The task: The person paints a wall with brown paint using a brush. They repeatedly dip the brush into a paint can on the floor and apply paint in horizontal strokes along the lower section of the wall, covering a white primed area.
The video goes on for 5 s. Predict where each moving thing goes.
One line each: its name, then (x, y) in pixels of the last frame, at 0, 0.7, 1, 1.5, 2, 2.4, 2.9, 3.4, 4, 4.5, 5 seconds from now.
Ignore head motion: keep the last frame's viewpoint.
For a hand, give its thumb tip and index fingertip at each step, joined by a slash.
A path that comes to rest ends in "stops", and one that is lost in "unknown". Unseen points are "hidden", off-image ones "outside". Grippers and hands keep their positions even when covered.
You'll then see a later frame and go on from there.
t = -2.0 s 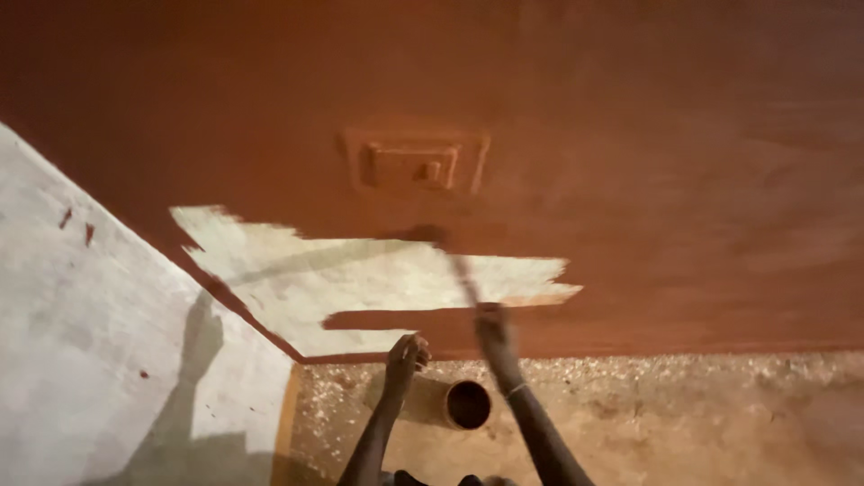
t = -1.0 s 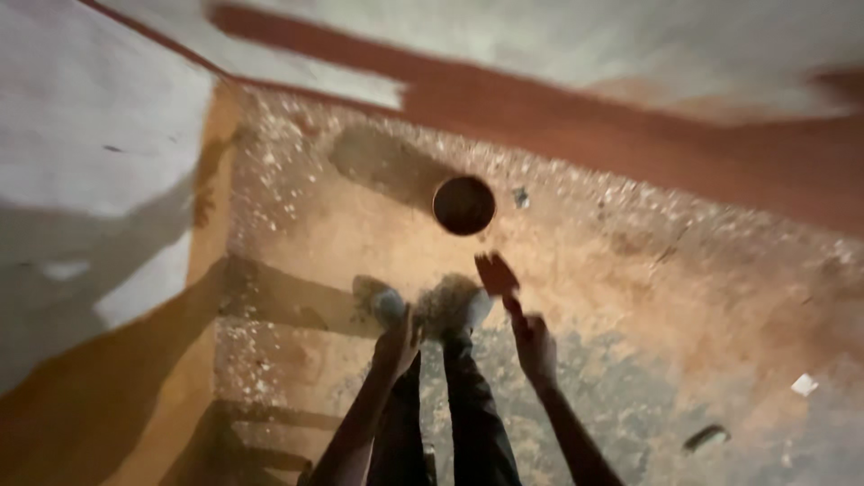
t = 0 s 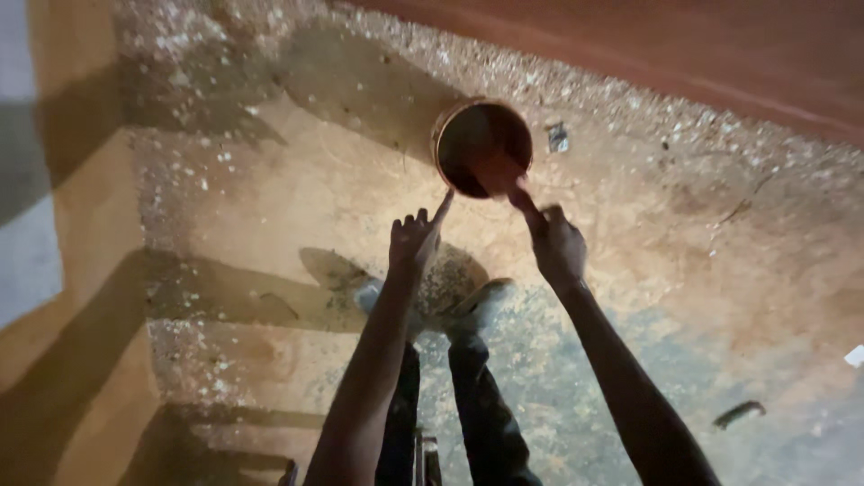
wide paint brush: (512, 189) (546, 202) (562, 204) (574, 279) outside hidden hidden hidden hidden hidden hidden
left hand: (432, 230)/(448, 190) (429, 221)/(449, 188) (424, 230)/(444, 197) (324, 306)/(336, 339) (36, 471)/(134, 427) outside unknown
right hand: (535, 216)/(543, 214) (578, 246)/(567, 227) (592, 248)/(582, 239) (618, 351)/(608, 365) outside unknown

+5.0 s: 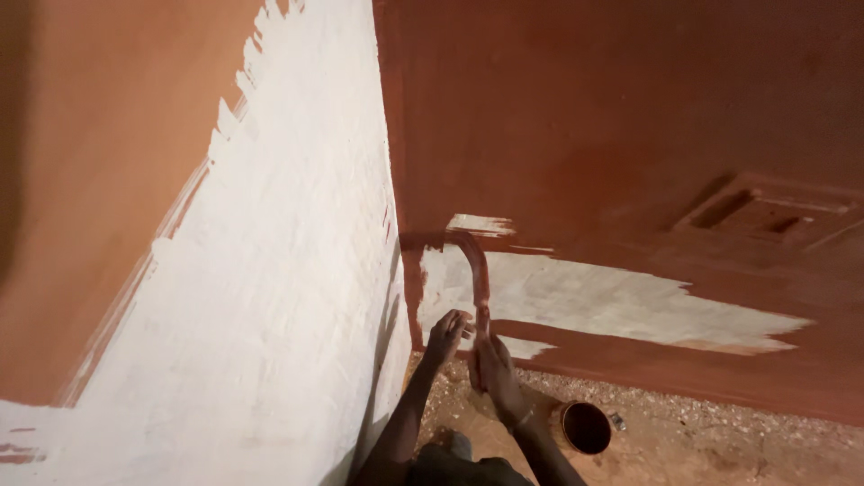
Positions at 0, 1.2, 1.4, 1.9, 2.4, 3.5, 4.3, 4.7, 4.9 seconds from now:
wide paint brush: (482, 311) (485, 304) (465, 308) (454, 305) (468, 306) (521, 304) (565, 317) (460, 307) (565, 320)
right hand: (483, 337)/(472, 362) (479, 343)/(476, 342) (479, 342)/(470, 366) (473, 342)/(465, 366) (473, 329)/(457, 360) (524, 343)/(500, 356) (550, 342)/(536, 354) (471, 340)/(467, 365) (552, 346)/(542, 366)

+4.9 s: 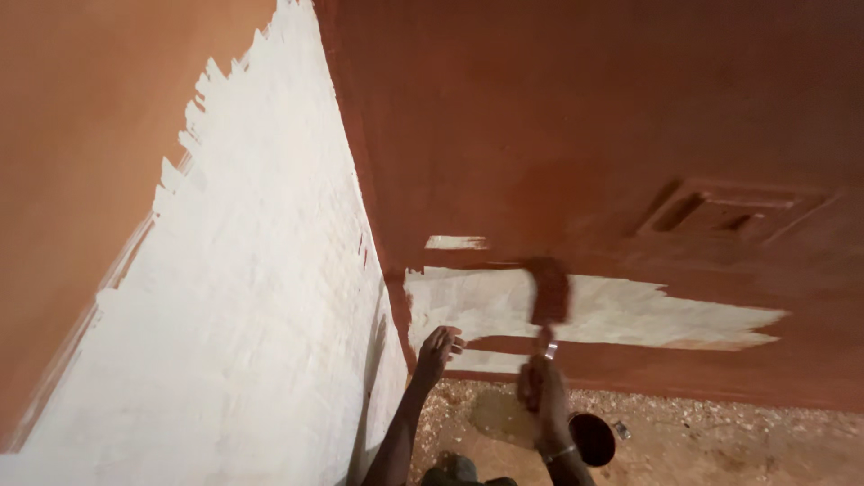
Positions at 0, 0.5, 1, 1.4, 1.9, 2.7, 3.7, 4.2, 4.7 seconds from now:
wide paint brush: (547, 327) (453, 329) (487, 322) (578, 335) (512, 321) (570, 325) (420, 327) (515, 320) (523, 320)
right hand: (537, 354)/(529, 374) (483, 359)/(467, 365) (502, 356)/(497, 380) (578, 360)/(550, 376) (528, 349)/(511, 371) (565, 358)/(554, 368) (442, 348)/(435, 379) (508, 350)/(491, 368) (523, 357)/(508, 368)

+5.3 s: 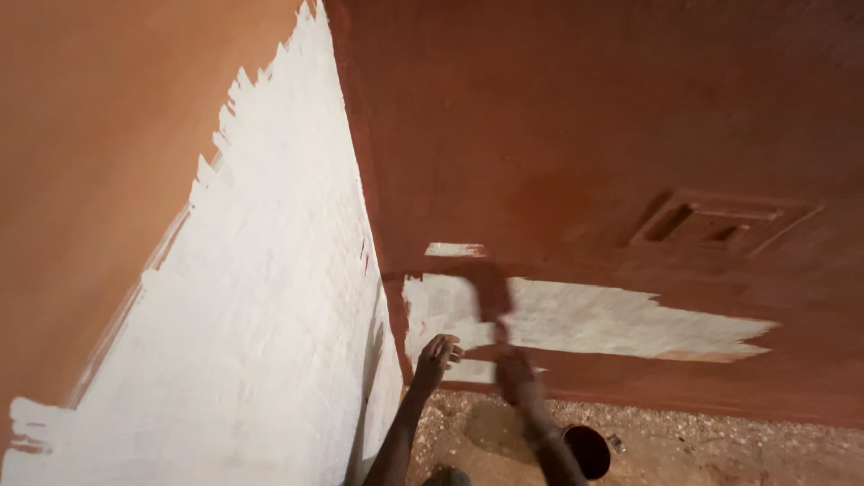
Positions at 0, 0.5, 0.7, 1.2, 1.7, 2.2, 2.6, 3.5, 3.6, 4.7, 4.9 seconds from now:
wide paint brush: (498, 319) (445, 329) (583, 331) (715, 480) (663, 467) (595, 432) (604, 439) (627, 455) (626, 457) (582, 440) (515, 400)
left hand: (450, 341)/(458, 341) (464, 344)/(477, 358) (472, 368)/(474, 361) (507, 470)/outside outside (564, 475)/(563, 450) (568, 474)/(573, 449) (566, 467)/(566, 444) (565, 468)/(555, 449) (482, 432)/(481, 421) (447, 412)/(451, 405)
right hand: (496, 359)/(480, 353) (456, 364)/(456, 363) (578, 352)/(580, 358) outside (675, 485)/outside (596, 436)/(600, 434) (619, 454)/(622, 456) (637, 475)/(640, 467) (641, 481)/(642, 475) (609, 477)/(595, 465) (537, 438)/(526, 431)

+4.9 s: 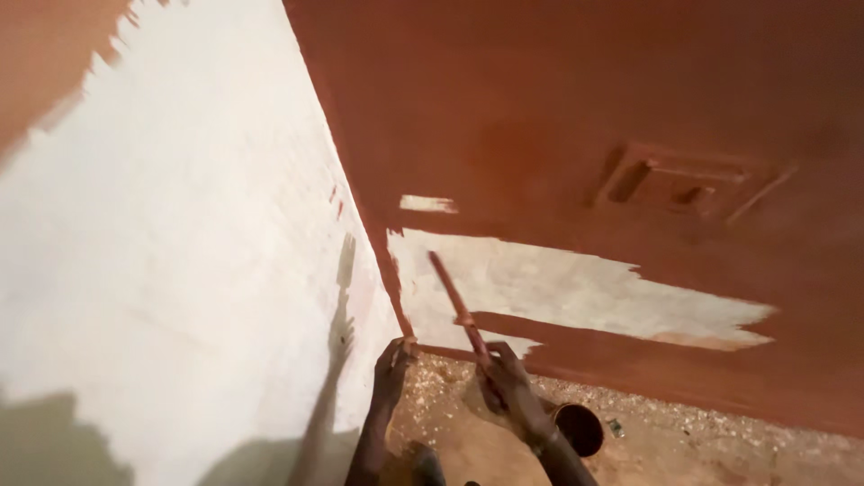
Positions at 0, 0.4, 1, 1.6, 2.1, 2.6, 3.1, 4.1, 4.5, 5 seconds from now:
wide paint brush: (466, 320) (462, 293) (413, 280) (425, 287) (461, 285) (401, 293) (482, 302) (548, 313) (472, 299) (653, 340)
left hand: (407, 348)/(414, 343) (410, 318)/(419, 316) (401, 322)/(413, 321) (402, 316)/(412, 315) (408, 320)/(417, 320) (408, 325)/(417, 321) (414, 329)/(423, 328) (451, 329)/(460, 329) (473, 330)/(478, 321) (500, 340)/(507, 343)
right hand: (486, 360)/(477, 355) (456, 328)/(453, 326) (417, 311)/(413, 311) (425, 314)/(418, 304) (457, 319)/(455, 314) (404, 322)/(399, 324) (485, 327)/(460, 346) (548, 345)/(541, 345) (497, 323)/(471, 339) (650, 370)/(646, 374)

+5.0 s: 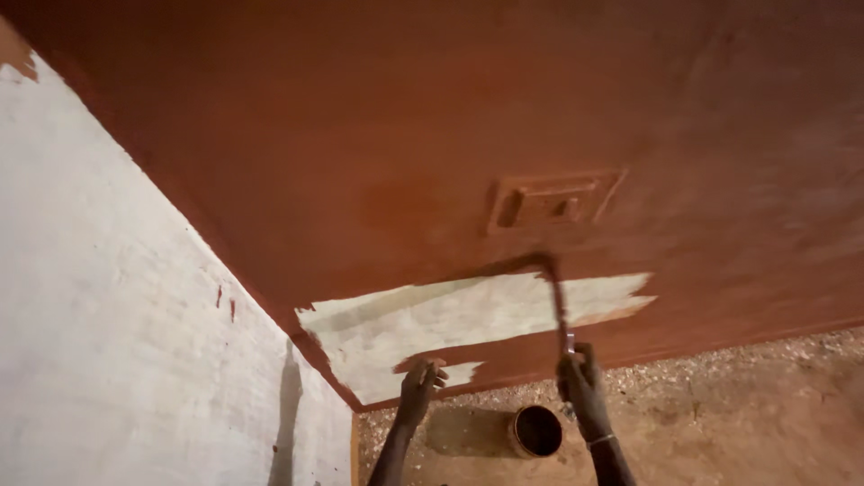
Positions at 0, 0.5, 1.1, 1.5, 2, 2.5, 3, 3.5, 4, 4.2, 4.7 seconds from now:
wide paint brush: (563, 325) (443, 331) (430, 315) (283, 362) (369, 339) (405, 332) (348, 343) (535, 319) (592, 311) (579, 304) (625, 298)
left hand: (435, 364)/(443, 363) (460, 349)/(465, 348) (395, 365)/(401, 360) (344, 383)/(350, 373) (355, 377)/(365, 375) (365, 374)/(374, 373) (384, 355)/(395, 361) (426, 348)/(431, 348) (480, 331)/(483, 331) (496, 333)/(498, 334) (484, 337)/(486, 338)
right hand: (567, 354)/(565, 357) (471, 363)/(469, 358) (415, 337)/(427, 337) (291, 391)/(301, 389) (375, 363)/(372, 364) (422, 356)/(417, 355) (365, 371)/(368, 370) (528, 344)/(530, 339) (590, 337)/(587, 333) (580, 329)/(572, 335) (623, 317)/(619, 324)

